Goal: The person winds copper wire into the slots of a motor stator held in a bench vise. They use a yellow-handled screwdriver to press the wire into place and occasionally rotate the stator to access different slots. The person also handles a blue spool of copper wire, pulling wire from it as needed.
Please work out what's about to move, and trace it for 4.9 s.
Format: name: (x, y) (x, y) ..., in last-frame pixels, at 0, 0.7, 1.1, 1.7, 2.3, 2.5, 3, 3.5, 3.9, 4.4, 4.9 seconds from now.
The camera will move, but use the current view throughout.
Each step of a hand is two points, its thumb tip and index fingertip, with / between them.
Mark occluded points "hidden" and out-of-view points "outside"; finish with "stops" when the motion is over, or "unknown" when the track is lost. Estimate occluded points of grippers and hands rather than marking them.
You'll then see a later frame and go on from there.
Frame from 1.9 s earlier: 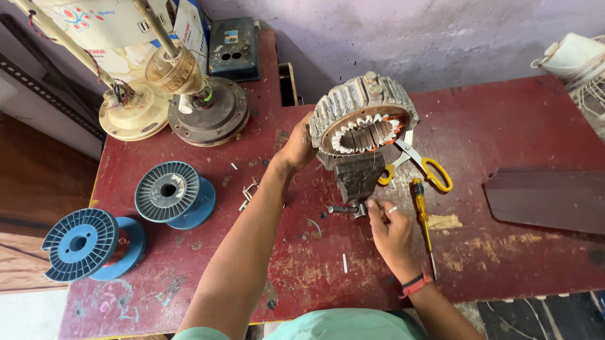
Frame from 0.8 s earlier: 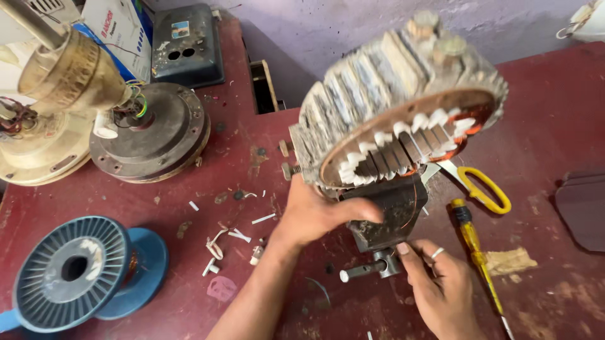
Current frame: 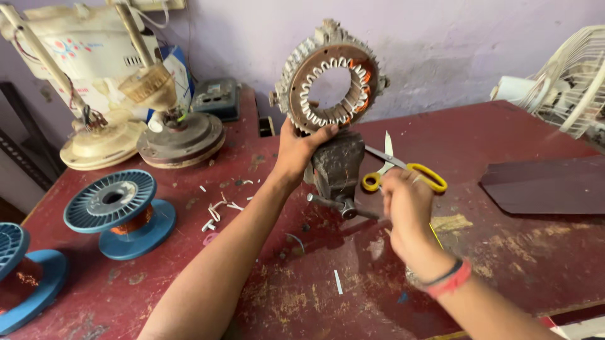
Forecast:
thin copper wire strand: (356, 168) (356, 168) (356, 168) (356, 168) (354, 170) (363, 138) (337, 160) (325, 153) (337, 148) (353, 142) (350, 143)
left hand: (335, 128)/(318, 106) (344, 129)/(342, 113) (341, 128)/(340, 111) (339, 128)/(339, 114) (342, 129)/(343, 117) stops
right hand: (386, 183)/(388, 183) (413, 37)/(358, 46) (411, 37)/(359, 46) outside/(479, 9) (371, 135)/(365, 120) (376, 134)/(371, 123) (381, 254)/(355, 245) (370, 142)/(362, 135) (378, 310)/(344, 297) (370, 132)/(355, 124) (367, 132)/(361, 127)

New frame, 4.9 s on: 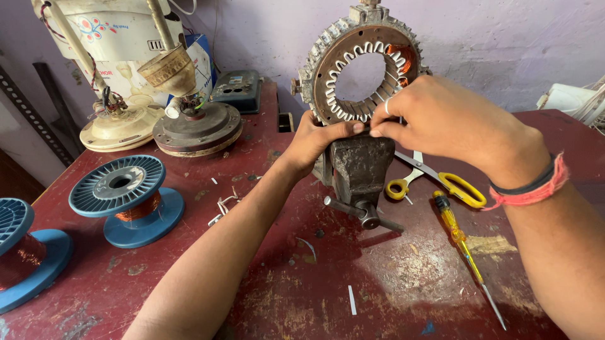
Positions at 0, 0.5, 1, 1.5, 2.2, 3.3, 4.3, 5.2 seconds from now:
thin copper wire strand: (364, 138) (346, 181) (352, 162) (356, 145) (351, 169) (376, 129) (362, 162) (359, 162)
left hand: (356, 128)/(358, 120) (355, 129)/(359, 119) (325, 144)/(320, 112) (337, 145)/(380, 129) (344, 151)/(374, 147) (365, 133)/(358, 136) (281, 60)/(334, 79) (298, 53)/(342, 72)
right hand: (381, 130)/(375, 126) (335, 280)/(338, 279) (411, 139)/(402, 114) (370, 182)/(349, 159) (364, 217)/(355, 217) (407, 116)/(390, 111) (387, 108)/(371, 104) (375, 113)/(373, 104)

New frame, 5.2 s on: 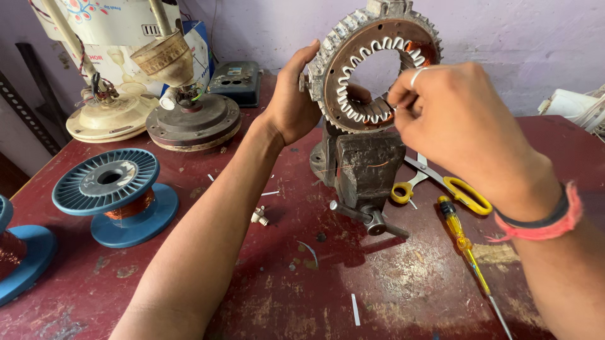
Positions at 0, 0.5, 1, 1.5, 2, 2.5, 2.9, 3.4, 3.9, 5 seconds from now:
thin copper wire strand: (374, 164) (372, 156) (371, 144) hidden hidden hidden hidden hidden (324, 165) (363, 176)
left hand: (315, 42)/(360, 65) (316, 44)/(356, 66) (313, 39)/(361, 65) (313, 41)/(359, 60) (312, 44)/(348, 53) (310, 45)/(344, 54) (302, 45)/(353, 72) (308, 48)/(347, 71) (313, 69)/(353, 79) (386, 132)/(366, 85)
right hand: (399, 112)/(396, 101) (393, 122)/(386, 112) (389, 133)/(384, 120) (393, 111)/(396, 105) (402, 123)/(405, 118) (407, 116)/(406, 110) (407, 122)/(408, 113) (408, 121)/(406, 114) (392, 134)/(387, 120) (415, 159)/(401, 138)

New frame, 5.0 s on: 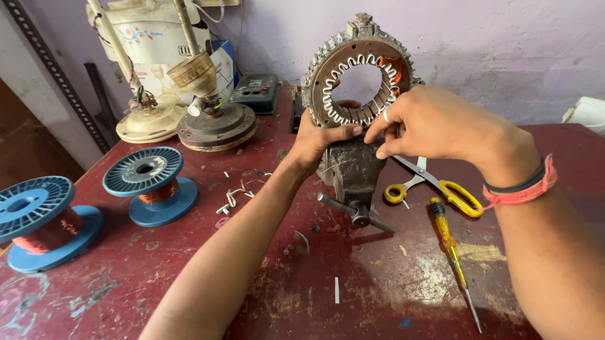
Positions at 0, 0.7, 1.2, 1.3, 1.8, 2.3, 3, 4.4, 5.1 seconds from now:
yellow-handled screwdriver: (451, 251) (451, 251) (451, 251) (451, 251) (451, 251) (451, 251) (451, 251) (450, 249) (492, 113)
left hand: (359, 131)/(348, 93) (352, 131)/(344, 99) (354, 131)/(348, 104) (356, 132)/(350, 102) (354, 129)/(346, 101) (353, 132)/(346, 99) (352, 129)/(349, 105) (349, 126)/(342, 96) (352, 129)/(347, 98)
right hand: (378, 153)/(369, 136) (377, 149)/(371, 140) (464, 65)/(454, 55) (433, 94)/(423, 63) (372, 121)/(367, 79) (367, 122)/(359, 86) (369, 125)/(358, 93) (422, 225)/(441, 220) (536, 106)/(532, 102)

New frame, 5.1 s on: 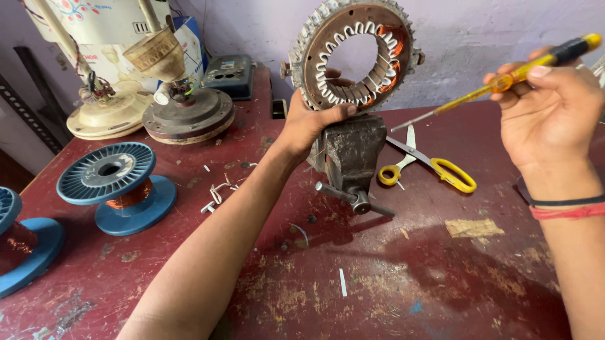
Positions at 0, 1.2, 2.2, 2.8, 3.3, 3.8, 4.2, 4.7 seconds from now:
yellow-handled screwdriver: (493, 88) (424, 156) (410, 158) (414, 156) (405, 160) (402, 155) (402, 140) (405, 146)
left hand: (353, 110)/(342, 76) (352, 109)/(342, 81) (349, 110)/(338, 84) (349, 111)/(348, 90) (349, 110)/(341, 88) (349, 111)/(339, 84) (350, 111)/(342, 86) (350, 111)/(345, 90)
right hand: (541, 78)/(537, 74) (424, 165)/(431, 159) (386, 136)/(390, 125) (401, 142)/(392, 131) (383, 135)/(390, 123) (380, 129)/(380, 117) (374, 121)/(377, 110) (374, 120)/(377, 113)

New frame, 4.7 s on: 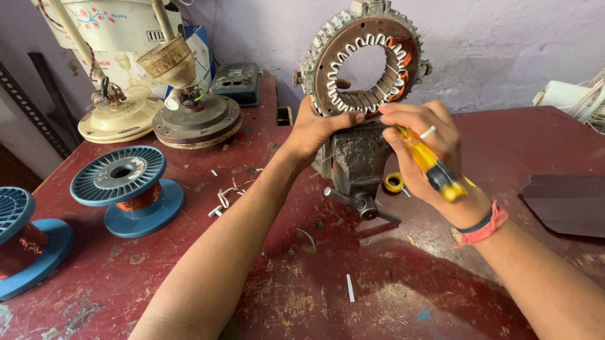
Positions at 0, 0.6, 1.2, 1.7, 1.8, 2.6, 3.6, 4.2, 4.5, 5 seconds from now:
yellow-handled screwdriver: (419, 151) (435, 161) (456, 162) (453, 160) (451, 163) (431, 175) (385, 162) (426, 197) (442, 170) (447, 158)
left hand: (360, 118)/(354, 97) (360, 117)/(348, 89) (359, 118)/(348, 89) (361, 119)/(351, 90) (363, 119)/(353, 92) (361, 121)/(355, 96) (356, 122)/(355, 101) (359, 120)/(356, 106) (362, 119)/(360, 106) (361, 120)/(361, 108)
right hand: (384, 127)/(387, 120) (399, 133)/(398, 127) (420, 143)/(420, 137) (418, 142)/(426, 135) (415, 141)/(421, 135) (395, 154)/(395, 146) (359, 136)/(362, 124) (387, 153)/(389, 147) (398, 136)/(406, 134) (405, 129)/(414, 131)

